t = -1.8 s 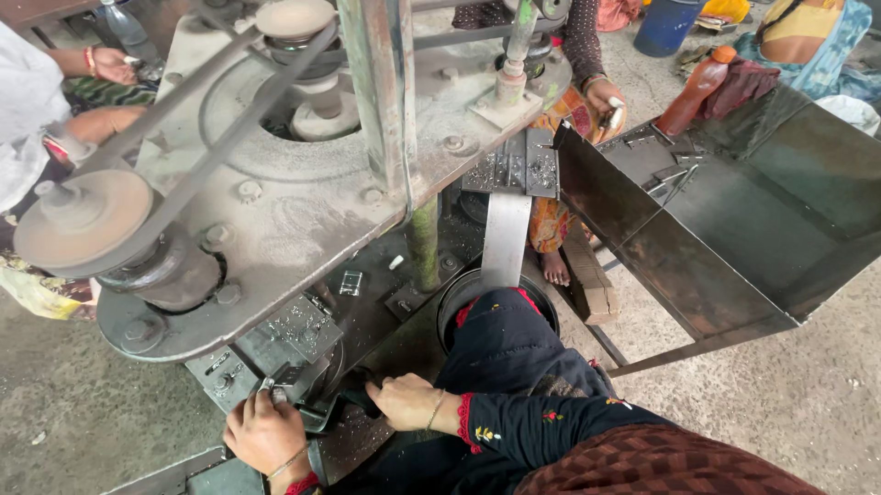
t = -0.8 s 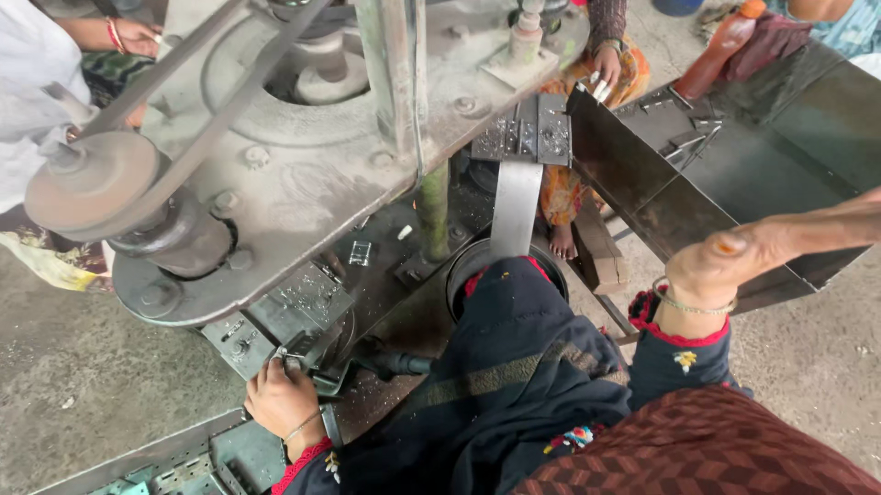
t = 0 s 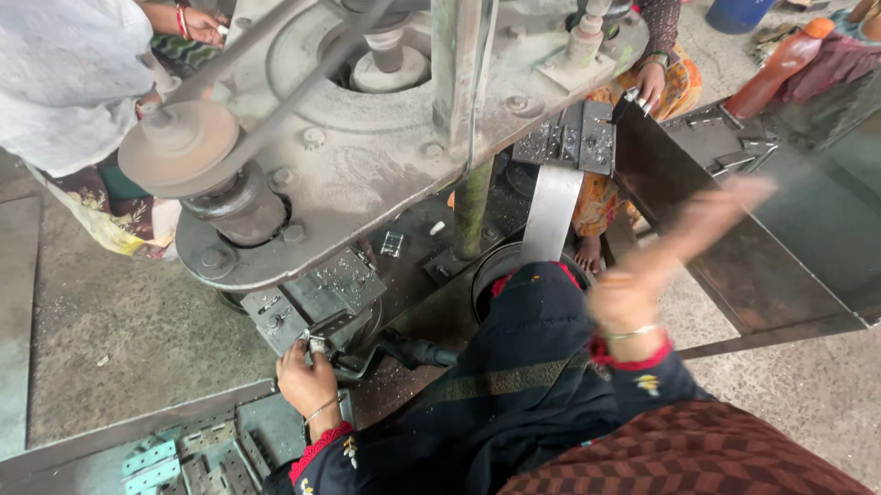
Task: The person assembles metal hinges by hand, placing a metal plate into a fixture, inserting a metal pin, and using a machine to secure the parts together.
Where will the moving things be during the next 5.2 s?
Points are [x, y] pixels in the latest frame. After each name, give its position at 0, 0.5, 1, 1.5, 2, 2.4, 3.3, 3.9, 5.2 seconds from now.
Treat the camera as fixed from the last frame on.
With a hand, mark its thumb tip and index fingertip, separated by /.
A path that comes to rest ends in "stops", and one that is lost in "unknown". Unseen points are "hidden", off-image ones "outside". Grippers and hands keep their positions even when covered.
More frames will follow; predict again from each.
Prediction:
steel butt hinge: [328, 326] [329, 325] [338, 321] [350, 322] [329, 319] [328, 323] [332, 315] [333, 311] [329, 306]
machine lever with black grip: [427, 353] [427, 353] [427, 353] [427, 353] [427, 353] [427, 353] [427, 353] [427, 353] [407, 341]
left hand: [314, 351]/[303, 341] [315, 348]/[305, 338] [317, 340]/[316, 332] [327, 340]/[327, 330] [349, 350]/[328, 331] [350, 341]/[334, 328] [353, 341]/[337, 328] [350, 343]/[334, 325] [338, 339]/[328, 322]
right hand: [687, 237]/[685, 212] [709, 260]/[855, 221] [396, 339]/[386, 308] [382, 322]/[370, 303] [363, 339]/[349, 329] [488, 326]/[499, 263] [812, 448]/[655, 411] [500, 416]/[447, 384] [424, 361]/[404, 321]

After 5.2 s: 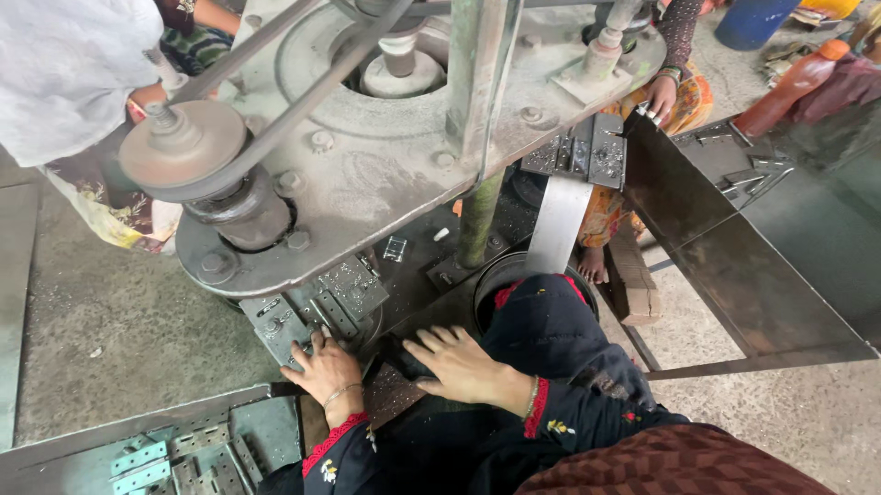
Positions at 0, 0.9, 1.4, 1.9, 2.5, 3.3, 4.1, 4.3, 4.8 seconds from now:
steel butt hinge: [326, 315] [310, 313] [310, 313] [303, 298] [292, 291] [285, 283] [288, 291] stops
steel butt hinge: hidden hidden hidden hidden hidden hidden [205, 494] [215, 488] outside
machine lever with black grip: [406, 357] [400, 366] [396, 363] [394, 356] [401, 366] [406, 371] [383, 365] [387, 363] [390, 360]
left hand: [333, 349]/[324, 331] [328, 334]/[316, 324] [326, 332]/[317, 324] [323, 320]/[313, 312] [312, 314]/[304, 305] [315, 315]/[299, 305] [245, 489]/[205, 493] [249, 492]/outside outside
right hand: [424, 380]/[404, 336] [430, 389]/[412, 351] [422, 379]/[409, 344] [422, 375]/[409, 341] [425, 382]/[410, 347] [431, 389]/[415, 354] [402, 381]/[396, 357] stops

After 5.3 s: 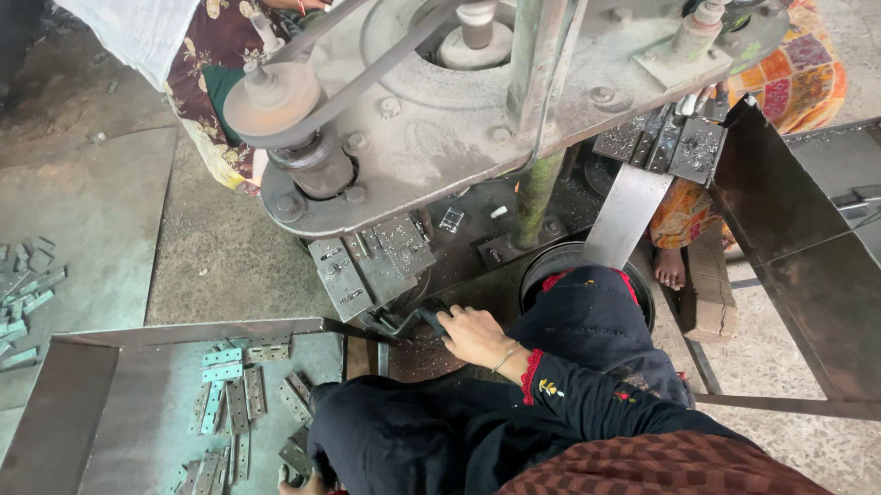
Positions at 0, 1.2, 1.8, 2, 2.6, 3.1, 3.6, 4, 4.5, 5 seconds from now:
steel butt hinge: [290, 476] [383, 264] [375, 260] [375, 257] [371, 248] [370, 246] [369, 245] [369, 242] [371, 242] [365, 233]
machine lever with black grip: [434, 323] [419, 322] [415, 319] [415, 319] [426, 324] [419, 316] [435, 325] [432, 330] [427, 326] [416, 314]
left hand: [316, 451]/[283, 459] [402, 296]/[392, 285] [397, 287]/[388, 274] [398, 286]/[390, 275] [395, 278]/[388, 271] [393, 274]/[387, 269] [390, 273]/[380, 263] [381, 266]/[376, 265] [374, 262]/[370, 258] [378, 265]/[371, 258]
right hand: [446, 340]/[444, 319] [442, 337]/[436, 312] [442, 335]/[434, 309] [443, 336]/[434, 308] [458, 345]/[446, 309] [455, 332]/[442, 298] [470, 344]/[458, 308] [468, 349]/[454, 314] [461, 345]/[449, 311] [452, 335]/[442, 300]

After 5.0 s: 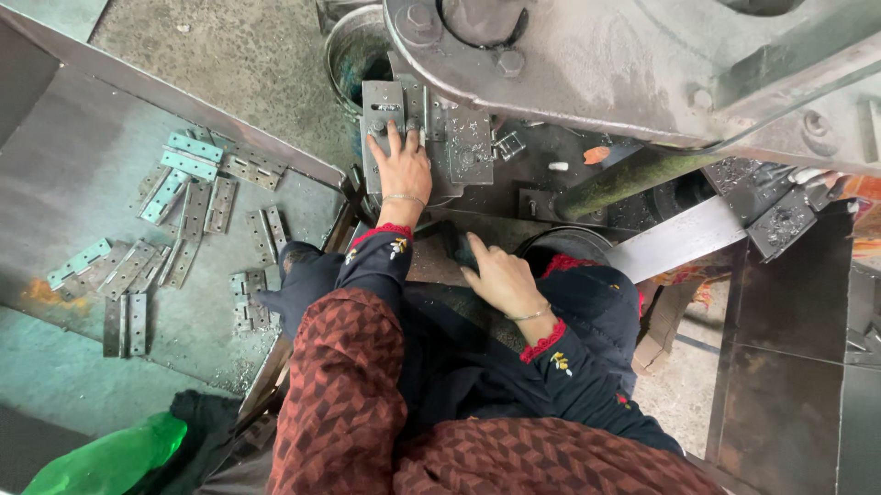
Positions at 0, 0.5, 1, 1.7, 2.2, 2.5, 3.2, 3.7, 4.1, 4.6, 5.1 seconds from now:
steel butt hinge: [427, 117] [426, 116] [429, 184] [434, 189] [476, 180] [442, 176] [432, 161] [427, 156] [428, 150] [427, 138] [422, 129]
machine lever with black grip: [458, 246] [463, 267] [463, 266] [466, 267] [490, 284] [490, 284] [461, 270] stops
left hand: [423, 162]/[417, 149] [421, 158]/[415, 142] [424, 228]/[420, 214] [426, 200]/[423, 185] [439, 180]/[439, 172] [422, 187]/[413, 162] [434, 196]/[424, 181] [426, 192]/[417, 176] [429, 184]/[422, 170] [424, 171]/[419, 158] [430, 176]/[420, 162]
right hand: [469, 277]/[476, 237] [474, 297]/[479, 252] [469, 287]/[474, 247] [473, 279]/[479, 240] [494, 204]/[505, 188] [461, 209]/[460, 192] [476, 293]/[476, 253] [473, 299]/[475, 255] [473, 285]/[481, 247] stops

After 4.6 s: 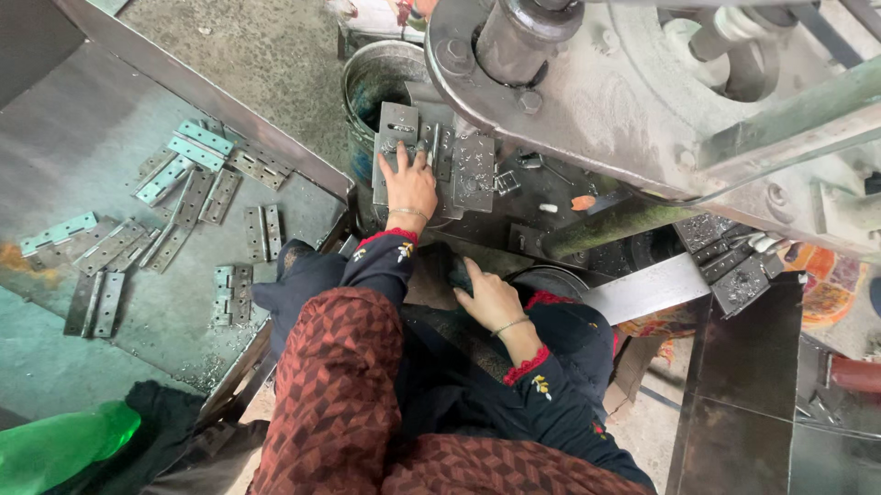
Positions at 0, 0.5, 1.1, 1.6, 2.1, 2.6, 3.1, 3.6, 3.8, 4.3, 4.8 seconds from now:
steel butt hinge: [233, 296] [233, 296] [233, 296] [228, 291] [228, 297] [259, 182] [425, 179] [428, 180] [429, 167] [429, 161] [429, 156]
left hand: [428, 179]/[425, 167] [433, 184]/[425, 171] [413, 178]/[405, 148] [234, 306]/[201, 287] [240, 302]/[203, 285] [266, 201]/[246, 165] [423, 228]/[430, 206] [427, 205]/[416, 194] [425, 204]/[416, 187] [423, 192]/[418, 174] [420, 190]/[417, 181]
right hand: [460, 296]/[470, 260] [459, 296]/[469, 257] [460, 304]/[468, 264] [457, 292]/[464, 261] [455, 292]/[464, 265] [447, 292]/[454, 264] [448, 290]/[456, 259] [453, 296]/[461, 263] [462, 315]/[471, 274] [453, 316]/[463, 277] [452, 305]/[464, 270]

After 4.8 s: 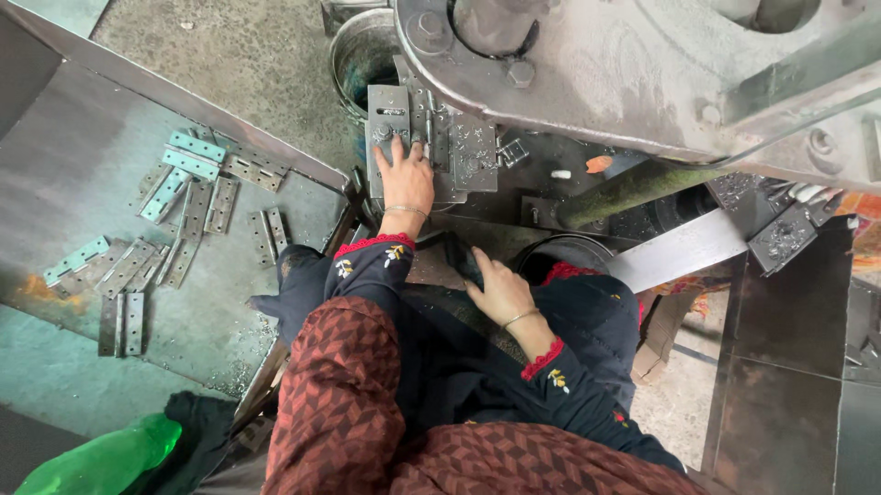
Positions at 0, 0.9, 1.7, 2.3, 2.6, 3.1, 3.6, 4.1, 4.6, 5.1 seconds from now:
steel butt hinge: [428, 133] [429, 123] [428, 121] [431, 142] [431, 171] [423, 174] [476, 180] [433, 163] [429, 153] [428, 129]
machine lever with black grip: [461, 258] [461, 261] [458, 271] [463, 273] [462, 273] [462, 273] [481, 293] [481, 293] [458, 277] [458, 272]
left hand: [423, 170]/[420, 161] [427, 164]/[422, 154] [431, 164]/[423, 147] [430, 186]/[423, 169] [431, 213]/[427, 205] [433, 196]/[427, 181] [444, 175]/[445, 166] [432, 191]/[426, 170] [429, 185]/[423, 169] [426, 166]/[421, 151]
right hand: [469, 286]/[477, 248] [472, 291]/[481, 252] [470, 294]/[477, 257] [471, 289]/[482, 251] [473, 288]/[482, 248] [474, 287]/[483, 247] [485, 199]/[499, 171] [454, 216]/[446, 187] [474, 303]/[476, 256] [471, 301]/[477, 256]

